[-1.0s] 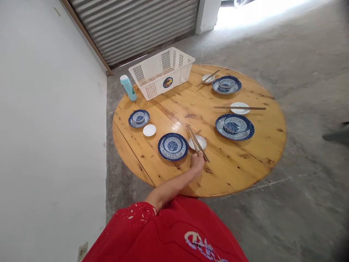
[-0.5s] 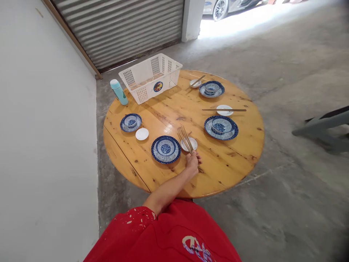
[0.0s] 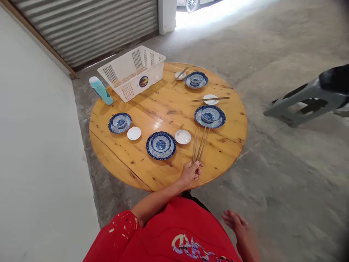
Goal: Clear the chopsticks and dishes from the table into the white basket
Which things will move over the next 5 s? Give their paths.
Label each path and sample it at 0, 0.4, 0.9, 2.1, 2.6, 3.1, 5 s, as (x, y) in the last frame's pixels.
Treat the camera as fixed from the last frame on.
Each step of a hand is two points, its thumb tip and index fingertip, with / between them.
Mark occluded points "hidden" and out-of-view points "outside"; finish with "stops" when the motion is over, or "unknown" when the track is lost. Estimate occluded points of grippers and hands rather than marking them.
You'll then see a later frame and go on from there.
bundle of wooden chopsticks: (198, 152) (217, 175) (272, 181) (274, 110) (253, 88) (213, 103) (264, 72)
left hand: (200, 161)/(202, 166) (211, 185)/(210, 194) (274, 197)/(262, 206) (246, 125)/(257, 128) (245, 116)/(249, 122) (242, 113)/(241, 118) (255, 92)/(267, 96)
right hand: (230, 204)/(227, 208) (230, 164)/(217, 162) (285, 169)/(260, 165) (266, 105)/(265, 117) (243, 93)/(246, 99) (211, 105)/(210, 105) (266, 64)/(261, 76)

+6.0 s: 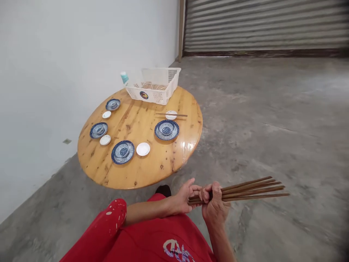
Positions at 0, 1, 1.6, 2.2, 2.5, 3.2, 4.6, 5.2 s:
bundle of wooden chopsticks: (236, 192) (195, 115) (176, 117) (176, 95) (175, 97) (177, 106) (182, 120) (185, 117)
pair of wooden chopsticks: (172, 114) (172, 114) (176, 117) (174, 100) hidden hidden hidden hidden
right hand: (215, 182)/(209, 194) (191, 120)/(193, 123) (175, 119)/(176, 119) (173, 102)/(173, 105) (171, 104)/(172, 108) (174, 103)/(174, 112) (182, 124)/(188, 128) (183, 122)/(191, 126)

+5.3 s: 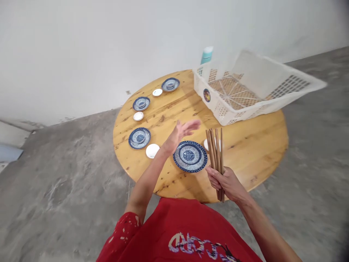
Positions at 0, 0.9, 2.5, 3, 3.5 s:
bundle of wooden chopsticks: (217, 163) (234, 168) hidden (263, 94) (261, 94)
left hand: (184, 121)/(205, 127) (233, 199)/(230, 199) (221, 162)/(213, 164) (214, 161)/(207, 163) (218, 165)/(210, 165)
right hand: (206, 168)/(214, 178) (230, 162)/(225, 174) unknown

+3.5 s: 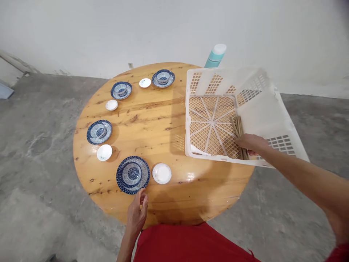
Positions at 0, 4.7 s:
right hand: (239, 142)/(239, 144) (46, 175)/(52, 177)

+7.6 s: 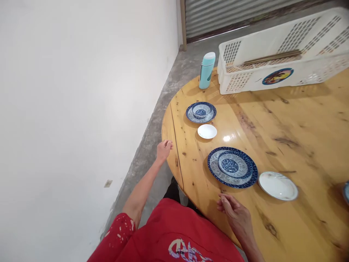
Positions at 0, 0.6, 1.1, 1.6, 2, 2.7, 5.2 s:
blue patterned bowl: (201, 111) (203, 112) (207, 109) (240, 158) (235, 166) (234, 165) outside
blue patterned bowl: (232, 165) (232, 165) (232, 165) (232, 165) (232, 165) (232, 166) outside
left hand: (170, 142)/(172, 145) (195, 110)/(195, 114) (197, 108)/(198, 110) (226, 145)/(224, 149) (225, 151)/(228, 148) (225, 152)/(223, 152) outside
right hand: (221, 197)/(219, 197) (214, 186)/(215, 193) (230, 172)/(228, 177) (251, 158)/(253, 164) (246, 171)/(250, 174) (246, 173)/(242, 176) outside

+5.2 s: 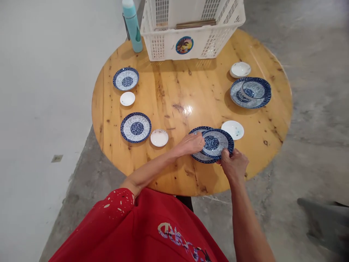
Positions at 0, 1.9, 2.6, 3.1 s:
blue patterned bowl: (216, 143) (214, 145) (298, 200) (331, 199)
left hand: (201, 141)/(199, 144) (205, 144)/(205, 140) (284, 192)/(273, 180) (324, 193)/(308, 183)

